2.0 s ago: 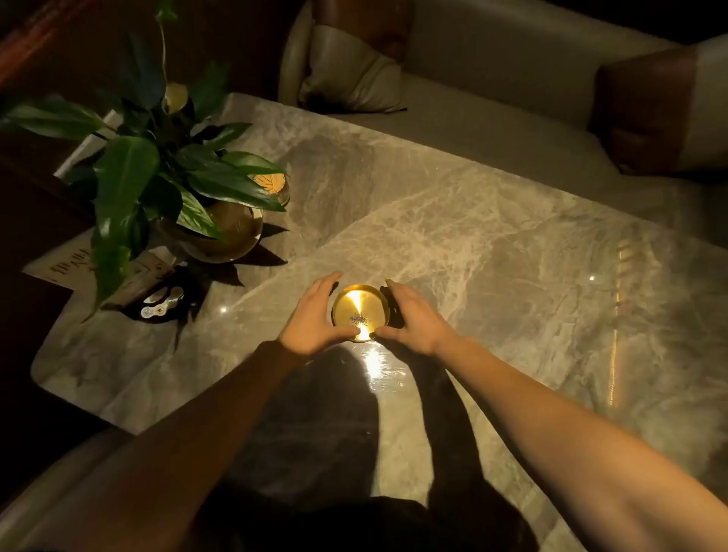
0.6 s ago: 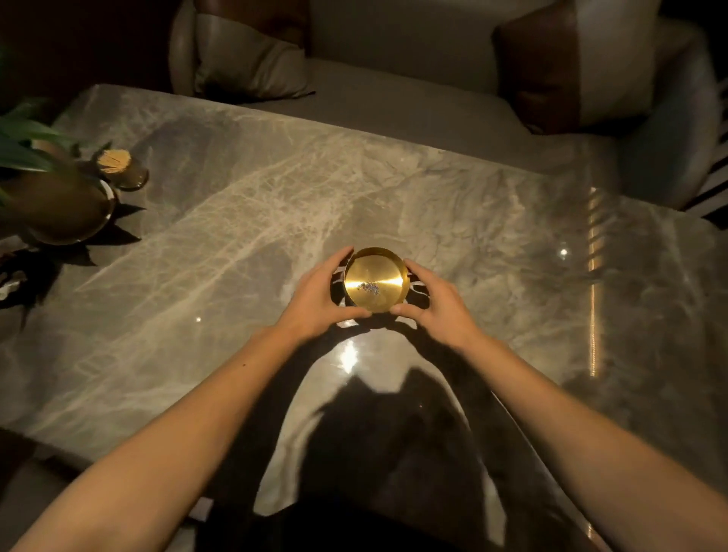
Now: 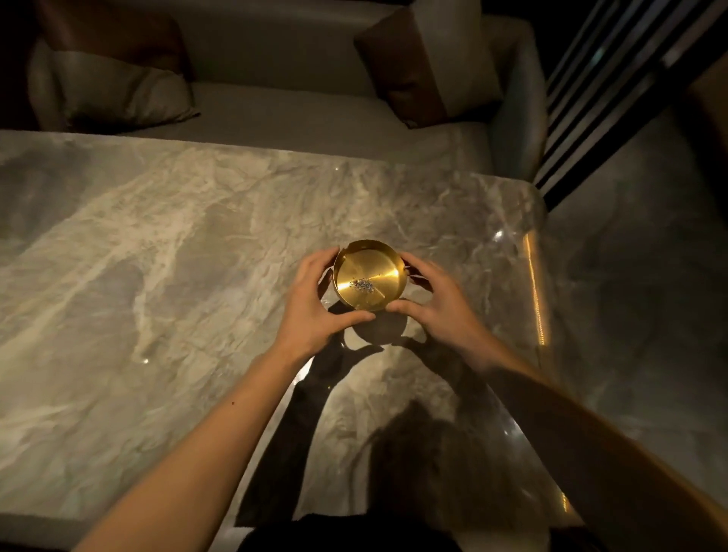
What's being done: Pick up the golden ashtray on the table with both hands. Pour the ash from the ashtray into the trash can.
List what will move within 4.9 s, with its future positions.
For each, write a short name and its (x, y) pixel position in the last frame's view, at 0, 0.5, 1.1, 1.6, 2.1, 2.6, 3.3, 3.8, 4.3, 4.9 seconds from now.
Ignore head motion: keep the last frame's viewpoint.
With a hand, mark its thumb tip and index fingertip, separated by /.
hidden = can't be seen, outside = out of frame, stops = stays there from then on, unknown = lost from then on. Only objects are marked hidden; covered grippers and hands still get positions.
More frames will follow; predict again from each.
golden round ashtray: (369, 275) (389, 283) (541, 282) (701, 283) (686, 267) (700, 277) (672, 316) (588, 349) (545, 364) (527, 367)
left hand: (375, 317)/(344, 250) (385, 324)/(371, 251) (544, 331)/(515, 246) (675, 333)/(647, 254) (667, 313)/(637, 241) (687, 318)/(648, 255) (672, 338)/(644, 304) (592, 361)/(586, 342) (548, 369)/(537, 363) (524, 365)/(516, 366)
right hand: (385, 307)/(394, 253) (407, 324)/(423, 259) (556, 327)/(571, 253) (722, 321)/(725, 260) (704, 307)/(709, 258) (713, 315)/(724, 263) (688, 335)/(673, 313) (595, 361)/(586, 349) (556, 371)/(549, 366) (537, 367)/(533, 366)

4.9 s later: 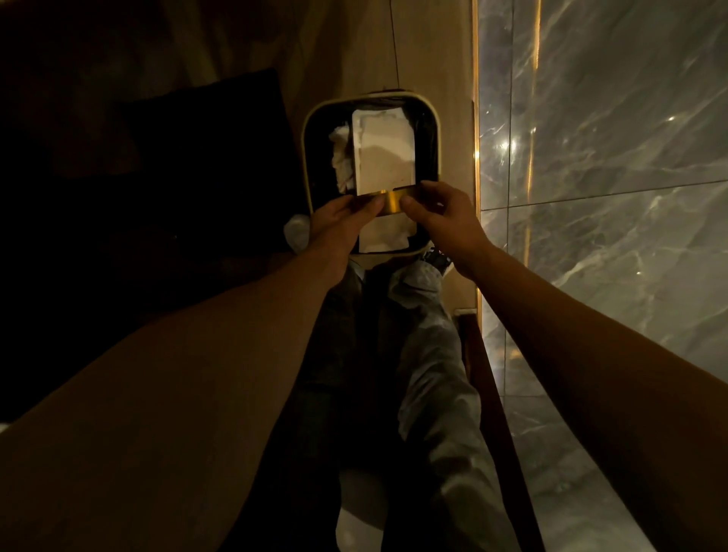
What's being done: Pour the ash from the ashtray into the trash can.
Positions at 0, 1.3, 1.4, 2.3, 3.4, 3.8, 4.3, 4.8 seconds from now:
golden round ashtray: (390, 203) (383, 193) (383, 189) (395, 190) (374, 188) (380, 191) stops
left hand: (380, 202)/(376, 197) (374, 204)/(354, 177) (387, 221)/(353, 175) (410, 226)/(376, 159) (401, 221)/(372, 164) (405, 228)/(375, 176) stops
right hand: (408, 201)/(416, 188) (405, 205)/(411, 178) (407, 203)/(407, 174) (406, 186)/(411, 164) (386, 179)/(383, 134) (380, 179)/(382, 137) (386, 190)/(382, 146) (386, 198)/(382, 156)

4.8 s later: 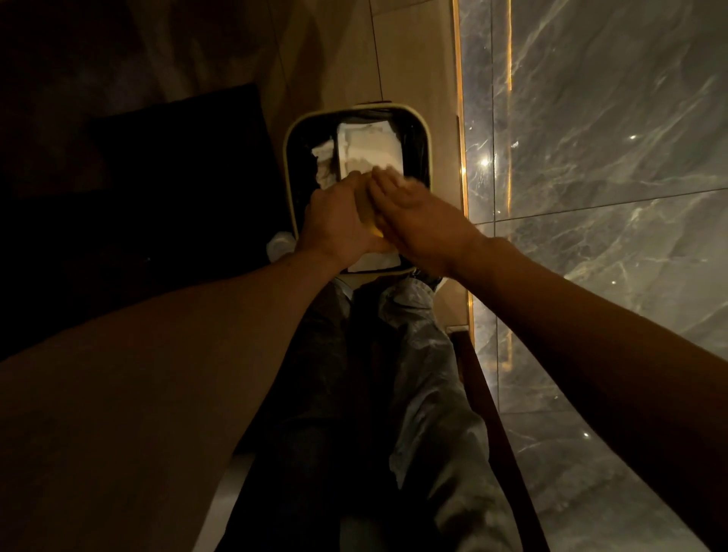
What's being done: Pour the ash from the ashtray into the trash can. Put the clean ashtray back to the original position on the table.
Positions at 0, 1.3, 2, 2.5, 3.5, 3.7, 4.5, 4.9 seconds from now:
golden round ashtray: (371, 208) (385, 200) (424, 173) (539, 72) hidden hidden hidden hidden
left hand: (402, 246)/(369, 190) (403, 247)/(359, 172) (396, 124)/(386, 145) (465, 299)/outside unknown
right hand: (377, 213)/(371, 169) (420, 197)/(407, 172) (485, 145)/(463, 137) unknown

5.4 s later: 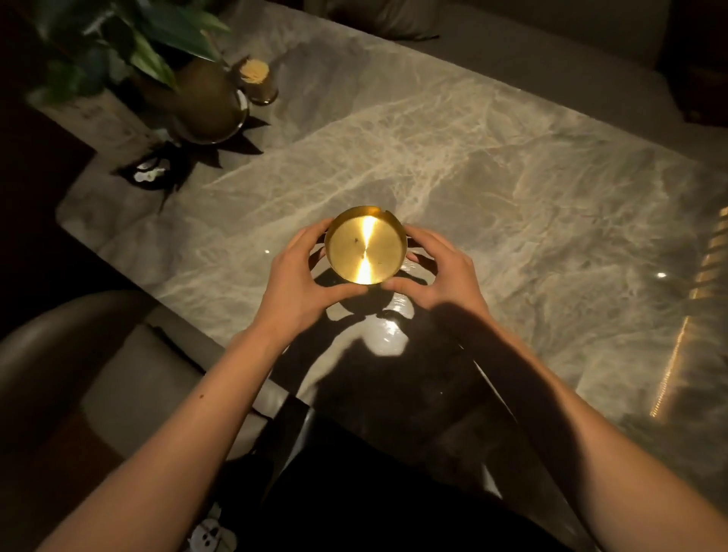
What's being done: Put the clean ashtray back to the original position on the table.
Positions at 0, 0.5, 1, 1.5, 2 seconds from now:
golden round ashtray: (365, 245) (227, 198) (141, 194) (130, 209) (128, 209)
left hand: (365, 290)/(335, 219) (227, 237)/(206, 186) (136, 227)/(127, 182) (128, 243)/(117, 199) (129, 240)/(116, 199)
right hand: (379, 284)/(395, 226) (239, 229)/(256, 179) (144, 223)/(167, 183) (132, 234)/(155, 198) (132, 231)/(151, 199)

